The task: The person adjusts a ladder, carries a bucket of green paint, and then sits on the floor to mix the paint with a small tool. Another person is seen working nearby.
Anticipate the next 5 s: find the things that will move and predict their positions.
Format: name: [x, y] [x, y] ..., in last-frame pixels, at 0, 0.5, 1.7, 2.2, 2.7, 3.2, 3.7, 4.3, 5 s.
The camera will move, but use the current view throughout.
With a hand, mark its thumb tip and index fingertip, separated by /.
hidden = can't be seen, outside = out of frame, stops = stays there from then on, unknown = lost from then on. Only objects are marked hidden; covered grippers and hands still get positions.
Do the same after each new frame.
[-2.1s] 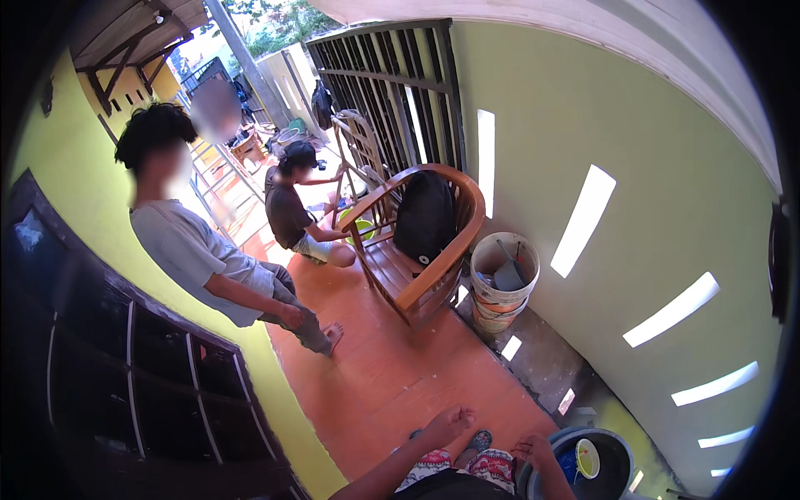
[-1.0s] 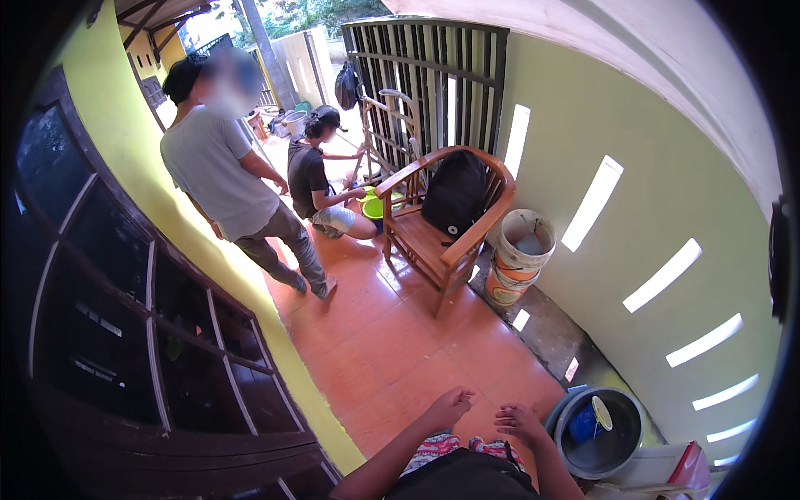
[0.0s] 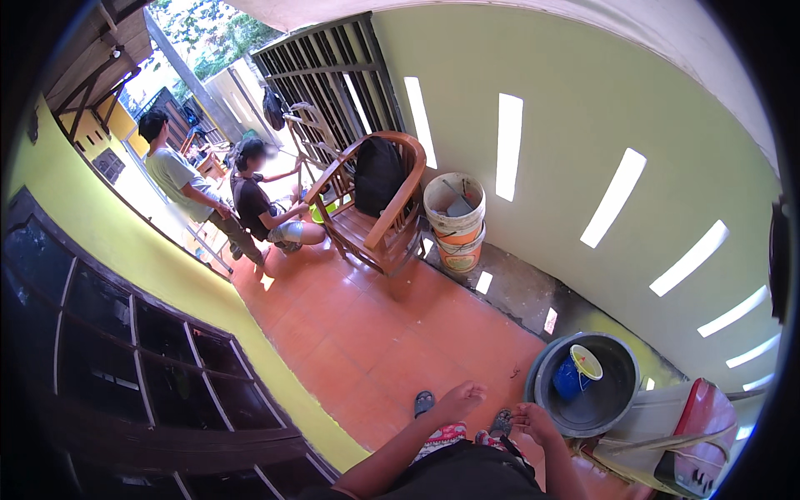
gray plastic basin stack with blue bucket: [585, 384] [585, 384] [586, 384] [582, 382] [566, 367] [540, 347] [490, 315] [458, 299] [448, 288]
left hand: [483, 398]/[485, 391] [523, 423]/[521, 420] [531, 412]/[523, 413] [528, 406]/[522, 404] [512, 400]/[507, 400] [488, 385]/[483, 388] [440, 362]/[439, 366] [413, 348]/[414, 353] [418, 353]/[417, 353]
right hand: [524, 408]/[518, 407] [556, 440]/[549, 442] [570, 440]/[581, 450] [564, 438]/[573, 447] [556, 425]/[567, 428] [536, 406]/[550, 406] [496, 361]/[516, 364] [463, 338]/[484, 338] [461, 337]/[484, 336]

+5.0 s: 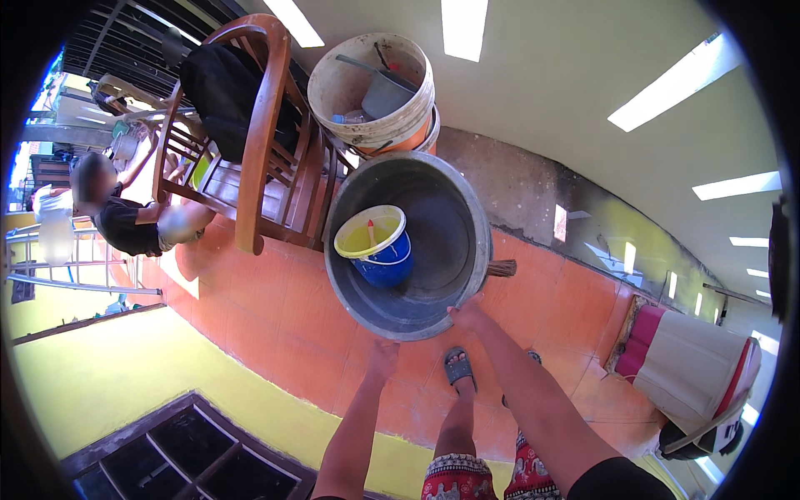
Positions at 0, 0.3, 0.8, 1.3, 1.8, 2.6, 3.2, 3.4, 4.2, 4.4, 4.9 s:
aluminum stepladder with blue braces: [72, 260] [72, 260] [72, 260] [72, 260] [72, 260] [72, 260] [72, 260] [51, 251] [52, 274] [50, 282] [56, 279]
left hand: [396, 346]/[394, 342] [415, 414]/[413, 404] [400, 408]/[403, 394] [198, 430]/[204, 420] [124, 393]/[127, 386] [85, 333]/[89, 331] [49, 241]/[53, 249] [53, 229]/[55, 237] [64, 238]/[61, 248] [58, 237]/[60, 247] [54, 245]/[58, 248]
right hand: [450, 305]/[482, 290] [474, 341]/[480, 339] [502, 347]/[500, 343] [176, 378]/[183, 372] [146, 355]/[154, 354] [87, 308]/[91, 308] [88, 256]/[90, 257] [82, 234]/[84, 234] [70, 191]/[71, 192] [56, 200]/[57, 199] [39, 224]/[41, 232]

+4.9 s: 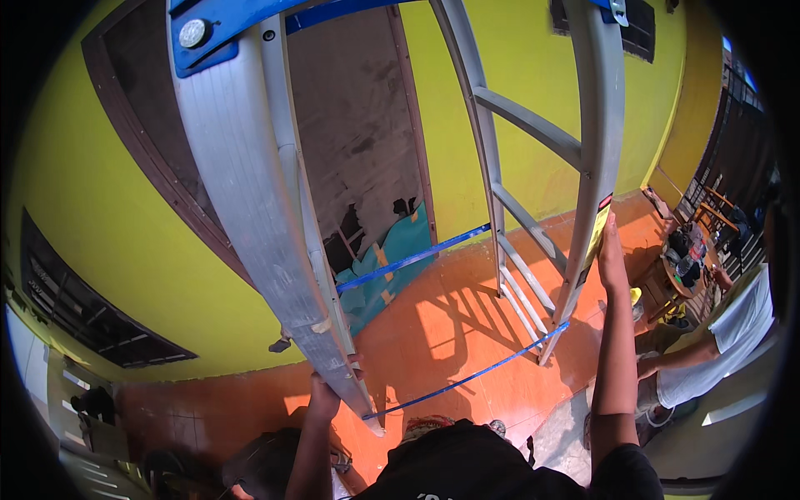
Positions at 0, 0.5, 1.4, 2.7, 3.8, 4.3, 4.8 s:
aluminum stepladder with blue braces: [412, 212] [442, 184] [397, 237] [350, 154] [343, 207] [309, 212] [295, 189]
left hand: [324, 364]/[344, 351] [344, 326]/[343, 317] [236, 324]/[298, 293] [288, 349]/[307, 351] [241, 296]/[250, 303] [145, 261]/[161, 262] [55, 198]/[68, 199]
right hand: [615, 216]/[593, 200] [549, 204]/[550, 198] [619, 146]/[579, 149] [612, 196]/[608, 196] [625, 131]/[609, 122] unknown

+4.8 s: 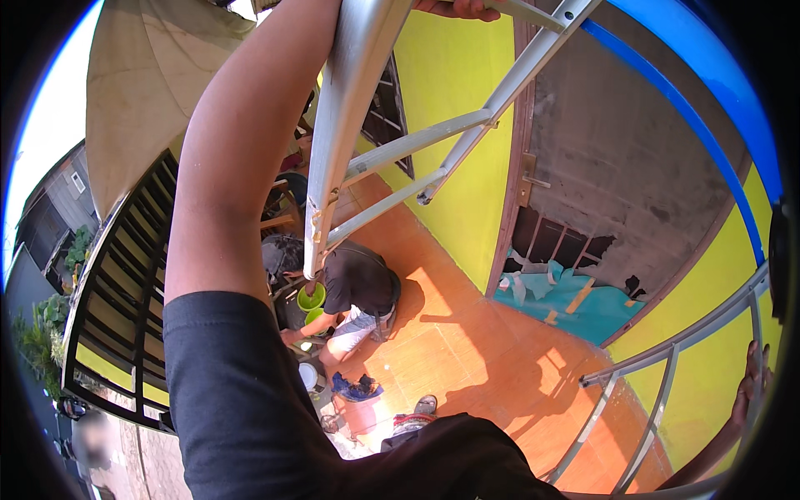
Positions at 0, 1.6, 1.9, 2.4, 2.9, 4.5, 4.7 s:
aluminum stepladder with blue braces: [600, 175] [537, 175] [460, 147] [484, 142] [434, 96] [418, 68] [373, 64]

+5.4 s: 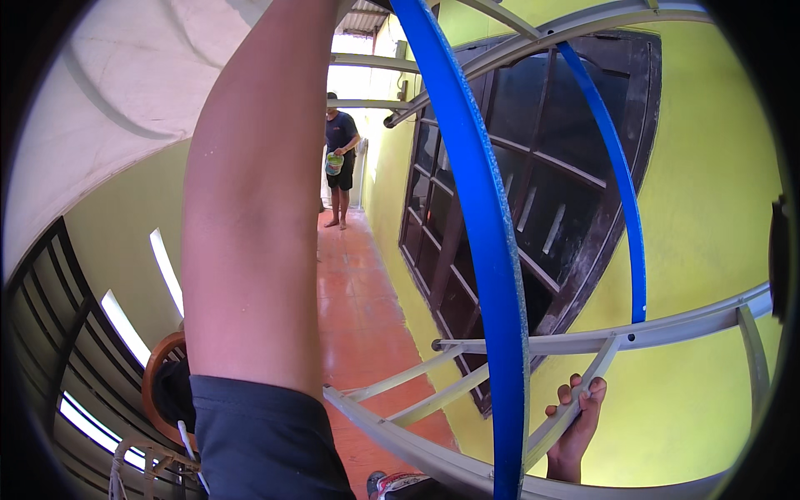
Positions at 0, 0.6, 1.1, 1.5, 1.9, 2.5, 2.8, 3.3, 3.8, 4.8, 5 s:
aluminum stepladder with blue braces: [575, 237] [440, 192] [424, 156] [403, 142] [412, 160] [417, 184] [418, 189] [438, 188] [435, 189] [387, 168] [390, 167]
left hand: outside [377, 11]/[373, 14] [368, 58]/[367, 56] [350, 91]/[347, 90] [352, 151]/[350, 146] [344, 208]/[344, 204] [343, 207]/[343, 203] [342, 219]/[342, 215] [340, 212]/[339, 216] [361, 172]/[358, 184] [359, 172]/[355, 185]
right hand: [585, 392]/[592, 385] [516, 320]/[523, 318] [468, 275]/[478, 277] [428, 250]/[434, 249] [427, 265]/[447, 263] [436, 290]/[428, 289] [431, 300]/[422, 297] [420, 297]/[422, 304] [411, 306]/[419, 313] [438, 165]/[435, 173] [438, 163]/[432, 171]

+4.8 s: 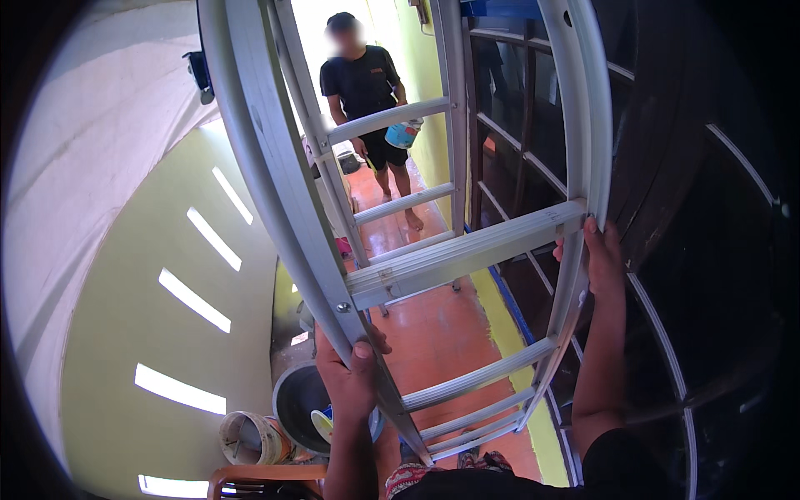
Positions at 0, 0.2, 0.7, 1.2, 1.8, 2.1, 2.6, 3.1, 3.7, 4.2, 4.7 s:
aluminum stepladder with blue braces: [444, 256] [453, 256] [472, 225] [476, 199] [474, 211] [468, 218] [463, 197] [452, 205] [459, 195] [457, 206] [466, 197]
left hand: [362, 346]/[369, 328] [354, 346]/[363, 333] [371, 297]/[380, 296] [387, 263]/[396, 273] [389, 277]/[394, 279] [386, 287]/[389, 282] [376, 290]/[375, 281] [384, 305]/[369, 291] [395, 315]/[389, 295] [389, 329]/[378, 302] [392, 309]/[379, 288]
right hand: [592, 215]/[569, 211] [596, 215]/[566, 212] [596, 188]/[569, 190] [590, 175]/[569, 179] [597, 187]/[573, 193] [606, 192]/[580, 199] [602, 207]/[584, 204] [606, 240]/[600, 221] [605, 231]/[596, 217] [603, 242]/[599, 225] [608, 214]/[585, 208]

